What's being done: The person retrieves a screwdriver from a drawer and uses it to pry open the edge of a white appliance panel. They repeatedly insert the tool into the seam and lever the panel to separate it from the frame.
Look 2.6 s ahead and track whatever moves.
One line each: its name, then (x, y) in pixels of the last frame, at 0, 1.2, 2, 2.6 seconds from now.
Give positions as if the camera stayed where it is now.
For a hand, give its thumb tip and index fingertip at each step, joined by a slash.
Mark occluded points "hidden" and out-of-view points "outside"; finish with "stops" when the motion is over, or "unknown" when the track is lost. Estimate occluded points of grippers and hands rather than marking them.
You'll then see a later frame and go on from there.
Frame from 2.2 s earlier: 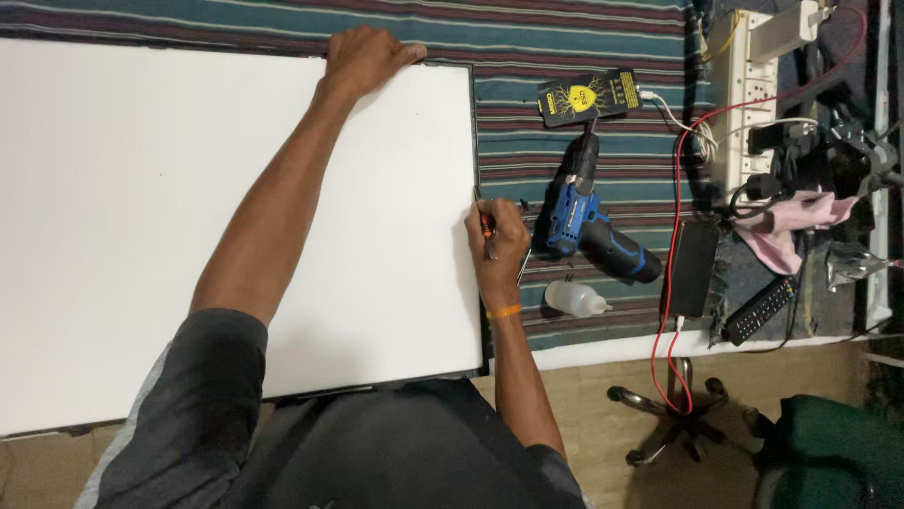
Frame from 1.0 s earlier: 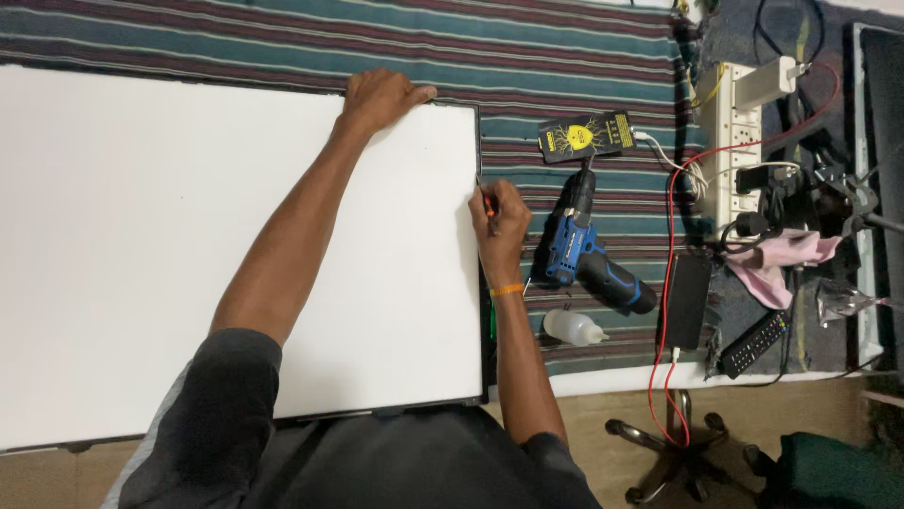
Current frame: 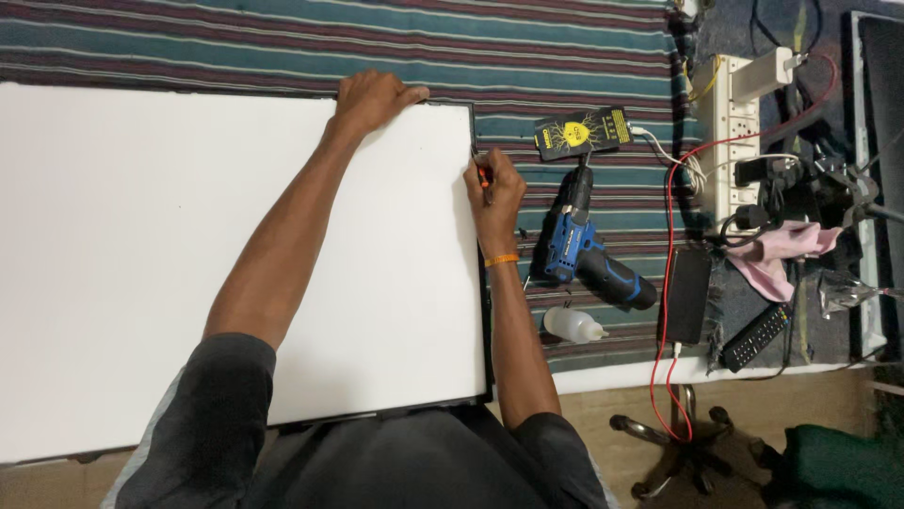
orange-handled metal pry tool: (482, 177) (480, 133) (512, 304) (529, 349)
left hand: (429, 100)/(401, 118) (427, 102)/(404, 120) (495, 250)/(492, 274) (515, 256)/(506, 273)
right hand: (469, 174)/(483, 184) (470, 126)/(475, 134) (495, 289)/(502, 282) (517, 328)/(523, 322)

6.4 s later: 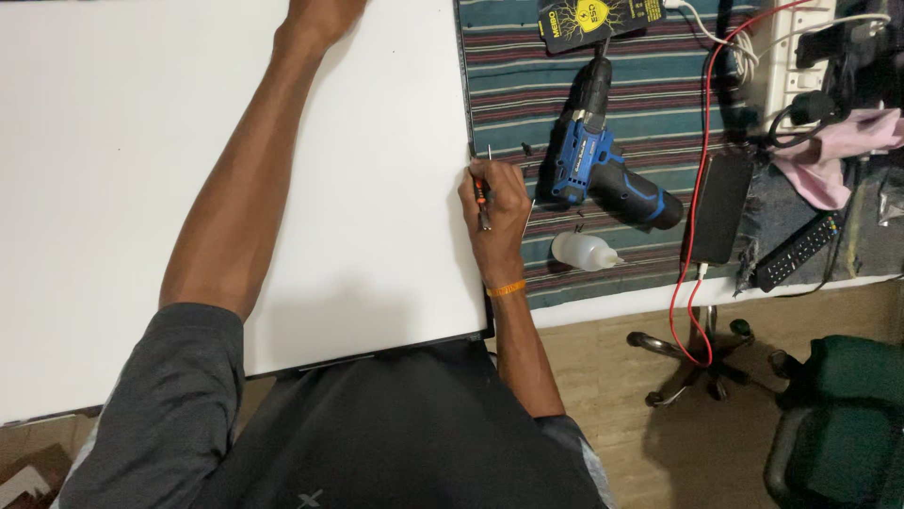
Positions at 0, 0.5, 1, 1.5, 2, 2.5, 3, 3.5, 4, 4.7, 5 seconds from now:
orange-handled metal pry tool: (479, 194) (481, 189) (479, 168) (481, 159) (482, 161) (483, 169) (484, 157) (479, 124) (519, 169) (530, 208) (501, 187)
right hand: (466, 174)/(470, 168) (464, 169)/(470, 165) (465, 152)/(471, 153) (466, 143)/(471, 142) (467, 145)/(475, 142) (470, 152)/(476, 152) (471, 142)/(477, 141) (466, 111)/(475, 110) (504, 149)/(513, 141) (518, 186)/(527, 184) (487, 166)/(494, 160)

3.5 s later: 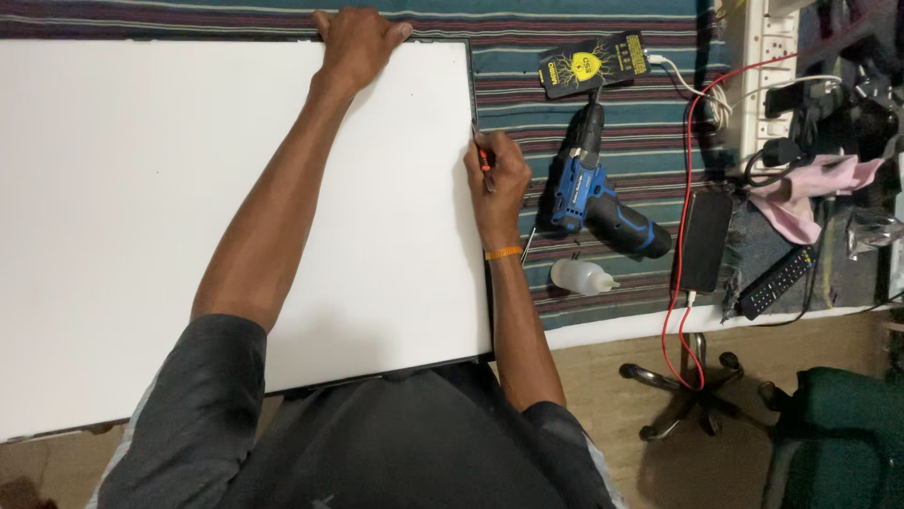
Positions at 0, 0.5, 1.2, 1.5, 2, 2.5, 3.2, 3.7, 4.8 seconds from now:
orange-handled metal pry tool: (483, 158) (520, 200) (530, 236) (503, 216) (478, 178) (479, 155) (475, 136) (481, 148) (480, 109)
left hand: (412, 31)/(387, 62) (459, 62)/(454, 63) (541, 143)/(516, 154) (448, 14)/(433, 0) (432, 28)/(401, 57) (431, 35)/(399, 63) (435, 36)/(403, 69) (439, 37)/(410, 65) (441, 40)/(411, 68)
right hand: (471, 146)/(480, 146) (507, 182)/(515, 174) (519, 215)/(528, 213) (491, 196)/(497, 191) (466, 157)/(473, 157) (466, 142)/(475, 146) (464, 129)/(478, 132) (466, 122)/(473, 122) (466, 102)/(473, 110)

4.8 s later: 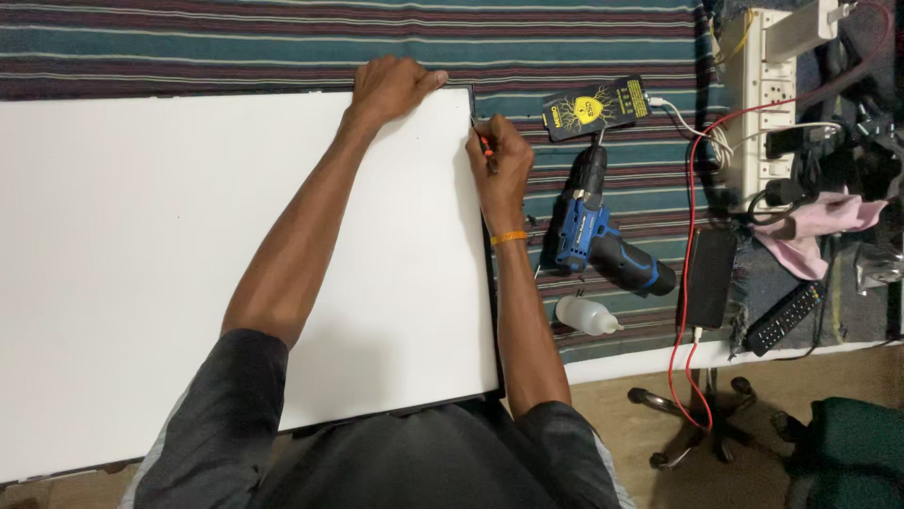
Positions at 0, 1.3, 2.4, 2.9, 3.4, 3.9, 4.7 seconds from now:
orange-handled metal pry tool: (486, 147) (484, 140) (509, 162) (541, 238) (491, 307) (490, 318) (498, 319)
left hand: (448, 79)/(420, 105) (449, 79)/(419, 106) (482, 86)/(475, 102) (511, 92)/(488, 105) (433, 50)/(410, 75) (435, 69)/(421, 69) (436, 70)/(420, 67)
right hand: (472, 140)/(478, 148) (470, 127)/(482, 133) (494, 146)/(502, 139) (526, 217)/(534, 213) (482, 290)/(490, 285) (479, 307)/(487, 298) (484, 296)/(491, 289)

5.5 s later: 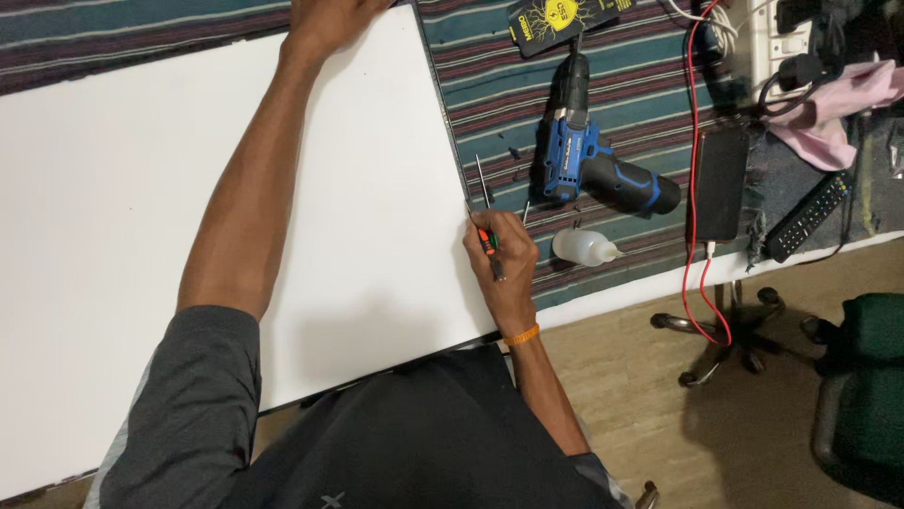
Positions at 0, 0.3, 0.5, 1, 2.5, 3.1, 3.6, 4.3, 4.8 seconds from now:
orange-handled metal pry tool: (486, 245) (485, 241) (483, 234) (486, 242) (481, 221) (477, 209) (480, 215) (480, 205) (473, 181)
left hand: (392, 0)/(375, 1) outside (394, 0)/(377, 2) (393, 1)/(379, 7) (395, 0)/(380, 13) (397, 0)/(382, 9) (393, 2)/(373, 28) stops
right hand: (469, 228)/(476, 222) (470, 226)/(476, 219) (469, 225)/(475, 218) (470, 221)/(476, 217) (463, 200)/(468, 197) (460, 193)/(466, 191) (461, 189)/(466, 189) (461, 178)/(467, 177) (457, 164)/(464, 167)

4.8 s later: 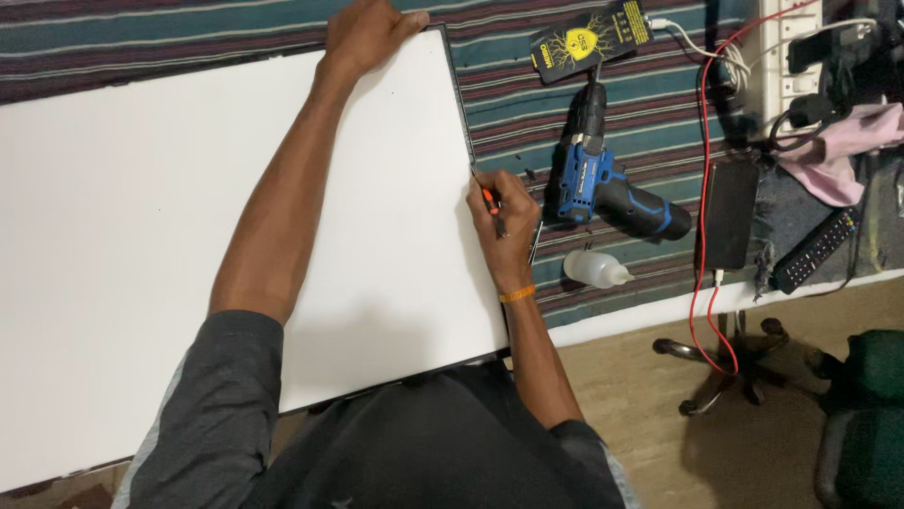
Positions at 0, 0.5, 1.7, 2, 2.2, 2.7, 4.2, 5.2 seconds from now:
orange-handled metal pry tool: (489, 199) (484, 182) (482, 162) (479, 155) (482, 167) (476, 130) (516, 190) (637, 159)
left hand: (423, 22)/(395, 51) (424, 22)/(398, 47) (431, 22)/(404, 47) (431, 21)/(402, 50) (432, 22)/(397, 55) (435, 25)/(399, 58) (481, 125)/(481, 129) (506, 199)/(484, 232)
right hand: (474, 182)/(480, 186) (471, 175)/(477, 180) (468, 151)/(474, 155) (463, 142)/(472, 147) (465, 138)/(471, 139) (460, 121)/(468, 126) (496, 173)/(500, 161) (630, 86)/(610, 81)

